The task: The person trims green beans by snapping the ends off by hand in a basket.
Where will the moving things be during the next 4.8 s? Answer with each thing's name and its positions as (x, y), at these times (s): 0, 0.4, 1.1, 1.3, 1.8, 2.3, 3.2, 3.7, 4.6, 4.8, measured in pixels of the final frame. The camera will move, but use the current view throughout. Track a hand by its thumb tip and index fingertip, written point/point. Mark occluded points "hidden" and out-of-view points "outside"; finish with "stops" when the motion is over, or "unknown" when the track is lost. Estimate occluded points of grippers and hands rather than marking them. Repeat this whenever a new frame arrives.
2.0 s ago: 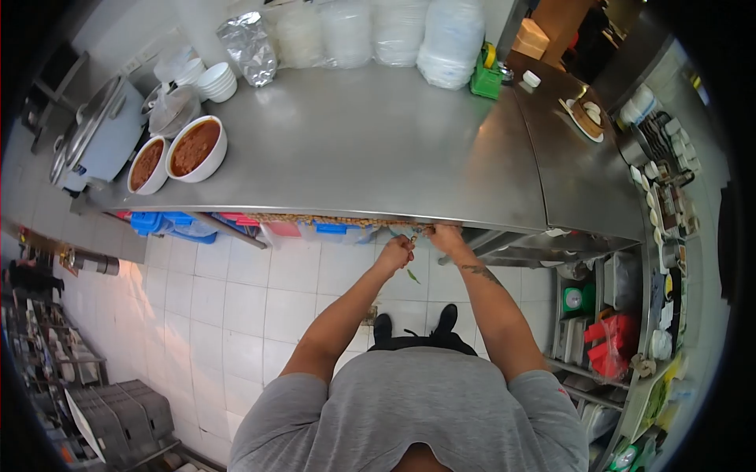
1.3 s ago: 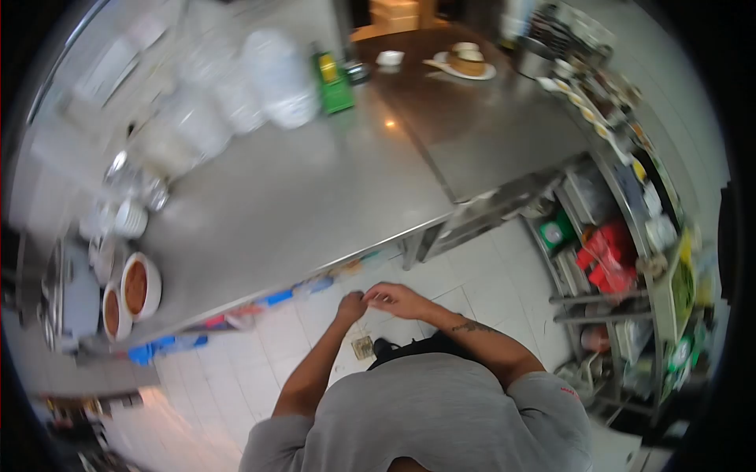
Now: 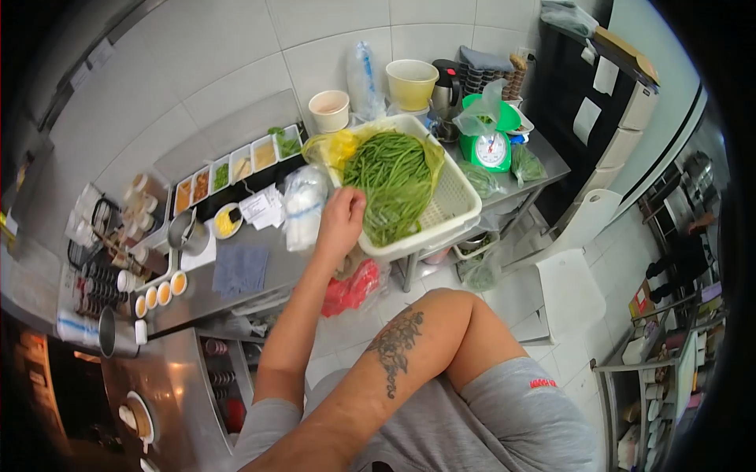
yellow plastic bag of green beans: (387, 183) (390, 167) (397, 165) (391, 159) (385, 171) stops
bunch of green beans: hidden hidden hidden (387, 119) (395, 133) (401, 125) (395, 144) (387, 147) (392, 147) (394, 139)
left hand: (361, 203)/(360, 200) (407, 153)/(400, 135) (385, 136)/(375, 125) (378, 120)/(366, 111) (379, 124)/(381, 126) (366, 129)/(378, 132) (380, 143)/(380, 138) (366, 137)/(362, 132) (374, 134)/(371, 132) (378, 129)/(374, 130)

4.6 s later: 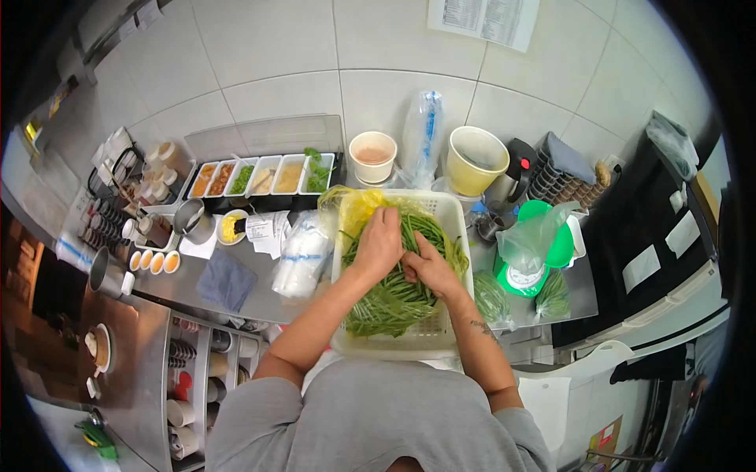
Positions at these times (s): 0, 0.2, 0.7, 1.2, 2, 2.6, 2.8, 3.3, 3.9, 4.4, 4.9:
bunch of green beans: (411, 244) (414, 240) (408, 243) (417, 249) (424, 247) (409, 247) (403, 246) (412, 253) (424, 260) (428, 256) (417, 246)
left hand: (396, 223)/(394, 219) (399, 224)/(397, 221) (383, 215)/(379, 213) (409, 248)/(411, 244) (392, 240)/(392, 237) (382, 233)/(384, 225) (387, 227)/(392, 215) (387, 233)/(387, 231) (402, 266)/(408, 256) (371, 239)/(371, 233) (405, 271)/(403, 270)
right hand: (402, 256)/(408, 230) (407, 253)/(402, 233) (398, 256)/(397, 238) (402, 258)/(400, 244) (413, 251)/(410, 248) (402, 255)/(396, 261) (400, 257)/(394, 265) (404, 265)/(392, 259) (416, 270)/(413, 273) (417, 257)/(400, 249) (411, 240)/(407, 231)

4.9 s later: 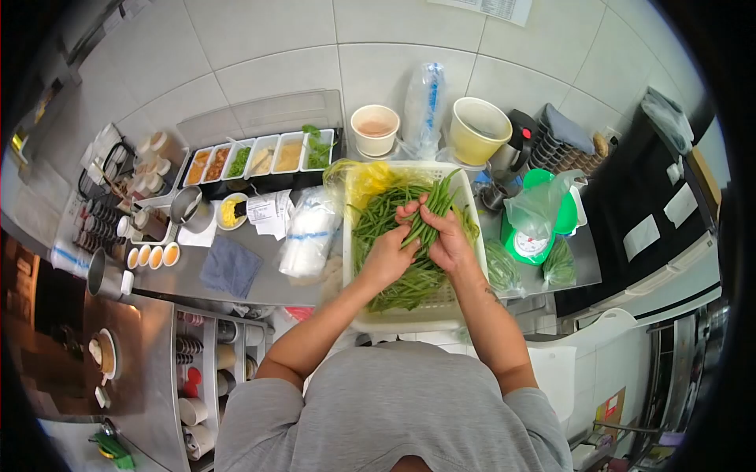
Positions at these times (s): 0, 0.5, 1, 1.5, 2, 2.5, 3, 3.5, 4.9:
left hand: (420, 241)/(417, 240) (403, 222)/(404, 222) (403, 224)/(405, 220) (400, 227)/(396, 228) (399, 210)/(399, 213) (416, 220)/(411, 218) (391, 185)/(390, 179) (412, 201)/(405, 204) (396, 218)/(388, 219)
right hand: (426, 208)/(421, 200) (428, 210)/(421, 203) (431, 205)/(427, 199) (438, 199)/(435, 194) (435, 201)/(427, 198) (428, 204)/(421, 201) (413, 213)/(407, 215) (411, 216)/(407, 214) (457, 193)/(446, 190)

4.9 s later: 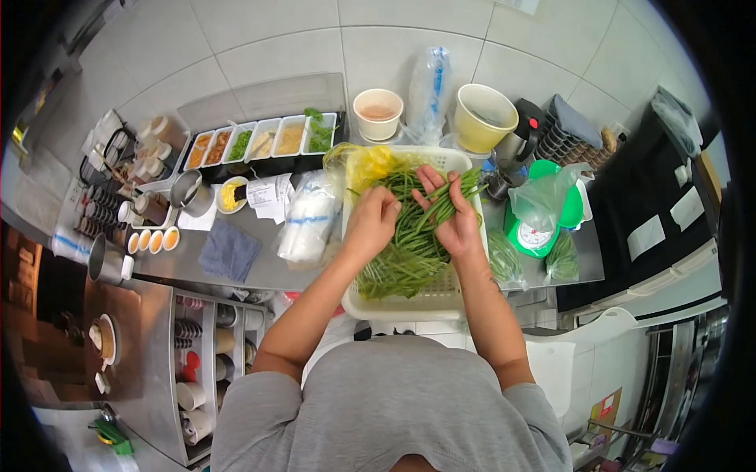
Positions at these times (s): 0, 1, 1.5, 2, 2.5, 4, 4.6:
left hand: (396, 203)/(389, 204) (425, 216)/(417, 221) (405, 204)/(401, 212) (401, 203)/(398, 207) (420, 221)/(417, 218) (429, 228)/(423, 228) (409, 220)/(406, 220)
right hand: (460, 180)/(449, 176) (450, 178)/(437, 176) (427, 189)/(421, 185) (432, 188)/(428, 186) (455, 177)/(439, 174) (469, 177)/(455, 175) (469, 177)/(454, 177)

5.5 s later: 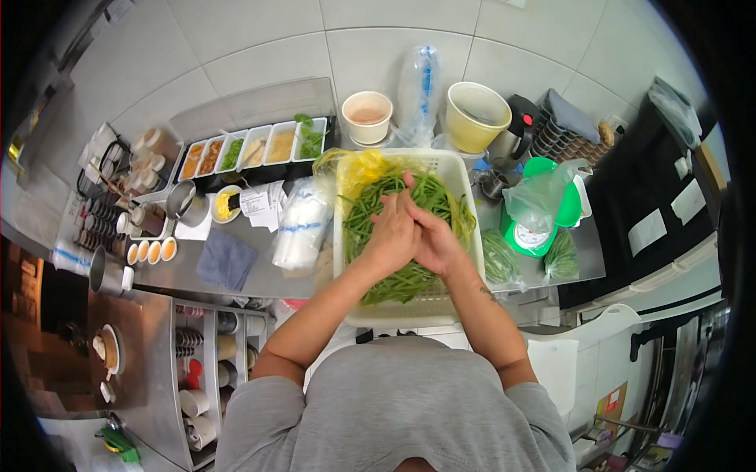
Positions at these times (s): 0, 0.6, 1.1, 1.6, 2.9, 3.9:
yellow plastic bag of green beans: (398, 228) (398, 228) (398, 228) (398, 228) (401, 232) (405, 241)
bunch of green beans: (412, 217) (484, 235) (543, 204) stops
clear plastic bag: (540, 196) (545, 192) (551, 192) (565, 191) (543, 210) (543, 210)
left hand: (418, 219)/(415, 191) (475, 248)/(480, 243) (528, 223)/(521, 219) (556, 201)/(559, 206) (412, 286)/(415, 270) (425, 247)/(422, 229)
right hand: (410, 204)/(402, 179) (538, 206)/(544, 188) (563, 186)/(563, 176) (558, 189)/(556, 182) (434, 306)/(435, 301) (436, 239)/(428, 233)

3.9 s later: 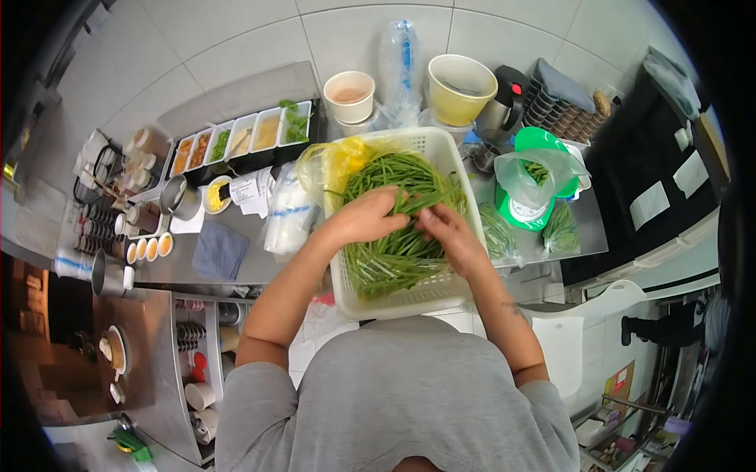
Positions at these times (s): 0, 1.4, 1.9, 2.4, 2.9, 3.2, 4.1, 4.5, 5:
bunch of green beans: (413, 204) (395, 197) (412, 206) (416, 183) (408, 191) (409, 191) (413, 201) (412, 202) (425, 202)
left hand: (410, 221)/(407, 204) (397, 173)/(395, 163) (402, 175)/(410, 165) (354, 167)/(384, 164) (396, 151)/(407, 136) (394, 169)/(395, 162) (377, 178)/(372, 174) (378, 182)/(375, 179) (377, 202)/(380, 190)
right hand: (421, 213)/(414, 207) (379, 210)/(381, 217) (389, 206)/(391, 215) (401, 173)/(392, 167) (397, 204)/(391, 211) (403, 196)/(392, 210) (407, 201)/(403, 216) (400, 210)/(399, 213) (410, 207)/(413, 216)

